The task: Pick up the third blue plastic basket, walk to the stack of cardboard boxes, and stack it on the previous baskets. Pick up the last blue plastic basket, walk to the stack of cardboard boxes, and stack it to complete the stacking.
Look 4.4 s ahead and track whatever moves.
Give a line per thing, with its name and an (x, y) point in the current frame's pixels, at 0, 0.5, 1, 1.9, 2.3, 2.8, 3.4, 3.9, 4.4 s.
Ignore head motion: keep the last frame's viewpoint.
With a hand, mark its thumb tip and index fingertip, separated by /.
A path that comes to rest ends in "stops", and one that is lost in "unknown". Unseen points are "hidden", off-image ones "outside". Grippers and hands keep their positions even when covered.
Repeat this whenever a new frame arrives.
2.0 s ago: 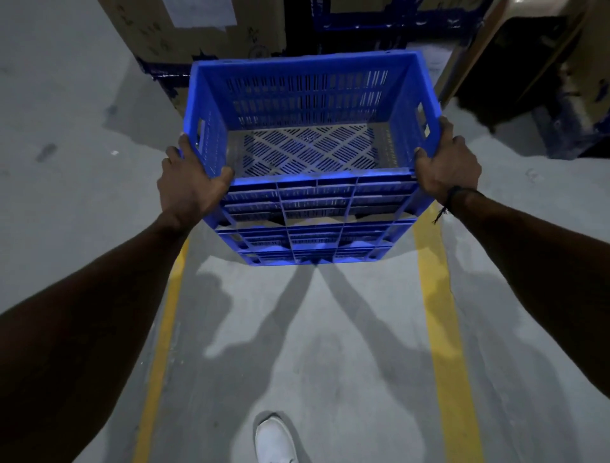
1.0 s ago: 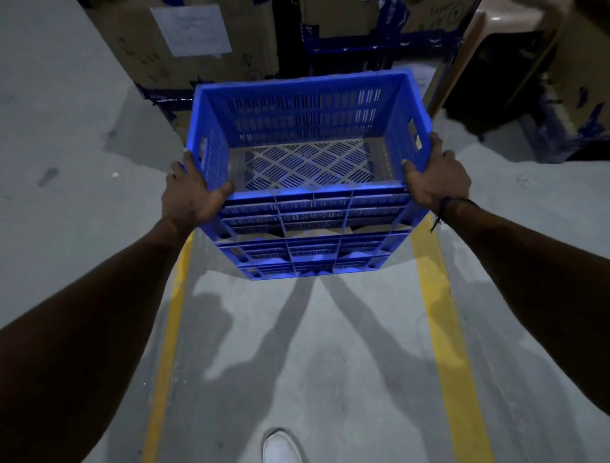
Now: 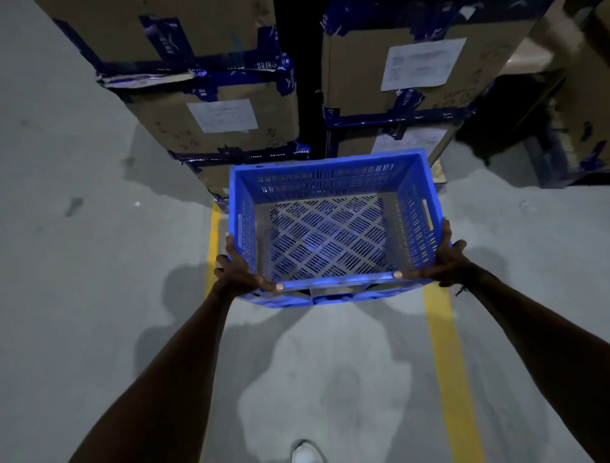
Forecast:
blue plastic basket with lattice bottom: (334, 227) (334, 219) (335, 208) (336, 210) (335, 210) (333, 207) (332, 206) (327, 217) (327, 217)
left hand: (287, 286)/(226, 233) (289, 286)/(226, 237) (289, 281)/(226, 234) (289, 279)/(224, 222) (288, 281)/(223, 224) (286, 285)/(226, 223) (284, 282)/(224, 220) (266, 275)/(233, 252) (300, 263)/(294, 276)
right hand: (402, 272)/(449, 217) (403, 274)/(449, 217) (402, 272)/(449, 205) (394, 271)/(446, 210) (394, 272)/(446, 210) (392, 269)/(445, 209) (393, 267)/(443, 206) (411, 291)/(444, 257) outside

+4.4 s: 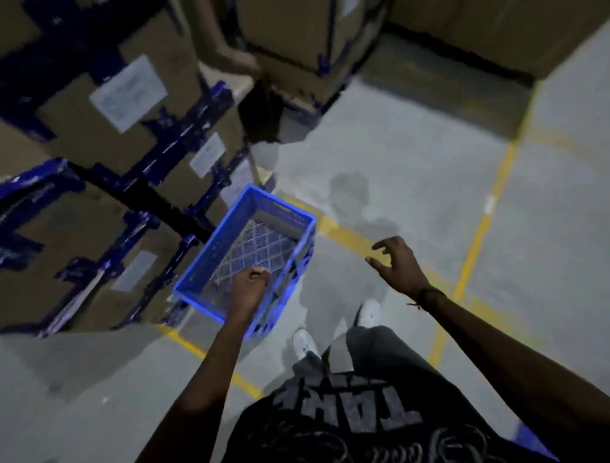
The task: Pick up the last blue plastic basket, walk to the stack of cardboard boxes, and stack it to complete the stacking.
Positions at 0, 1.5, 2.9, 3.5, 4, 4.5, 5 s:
left hand: (265, 277)/(268, 282) outside outside outside/(566, 447) outside outside outside
right hand: (367, 260)/(374, 250) outside outside outside outside outside outside

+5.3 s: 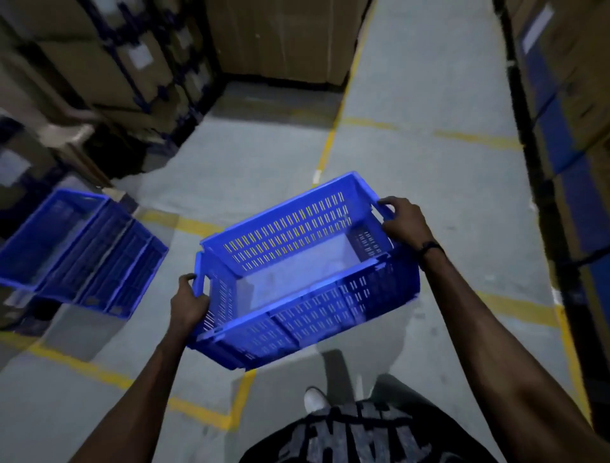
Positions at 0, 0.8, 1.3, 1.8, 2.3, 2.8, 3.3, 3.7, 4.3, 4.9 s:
blue plastic basket with solid bottom: (303, 272) (197, 232) (146, 219) (87, 208) (70, 206) (63, 210) (42, 212) (28, 213) (17, 214) (14, 213)
left hand: (207, 299)/(198, 282) (82, 231)/(60, 227) (41, 265)/(22, 269) (6, 262)/(0, 259) outside (5, 246)/(12, 262) outside (5, 235)/outside outside outside
right hand: (389, 227)/(381, 205) (266, 180)/(260, 172) (189, 139)/(178, 137) (116, 133)/(104, 135) (102, 146)/(94, 145) (81, 152)/(74, 152) (66, 158)/(60, 158) (39, 174)/(42, 160) (32, 176)/(37, 158) (32, 179)/(39, 161)

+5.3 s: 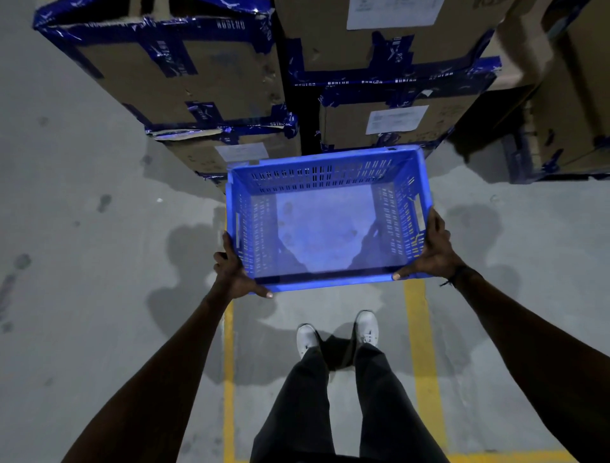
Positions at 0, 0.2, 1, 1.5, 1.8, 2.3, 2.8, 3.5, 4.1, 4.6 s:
blue plastic basket with solid bottom: (328, 220) (328, 220) (330, 221) (329, 224) (330, 225) (332, 231) (333, 226) (330, 219) stops
left hand: (275, 296)/(220, 236) (280, 299)/(222, 239) (282, 299)/(224, 239) (277, 294)/(222, 233) (278, 296)/(225, 234) (279, 291)/(227, 232) (274, 255)/(232, 232) (268, 257)/(231, 232) (250, 227)/(228, 200) (254, 226)/(229, 197)

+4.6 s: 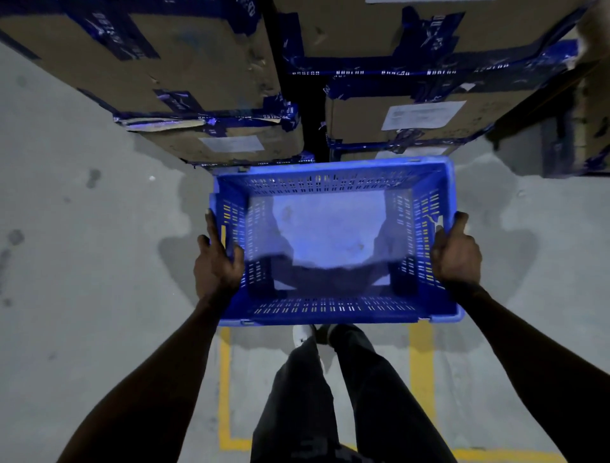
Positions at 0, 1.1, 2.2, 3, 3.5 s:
blue plastic basket with solid bottom: (334, 242) (320, 246) (331, 243) (329, 248) (303, 256)
left hand: (240, 247)/(210, 214) (251, 213)/(240, 172) (258, 204)/(266, 160) stops
right hand: (442, 231)/(456, 226) (411, 291)/(462, 303) (392, 299)/(441, 312) (394, 302)/(445, 313) (331, 302)/(374, 319)

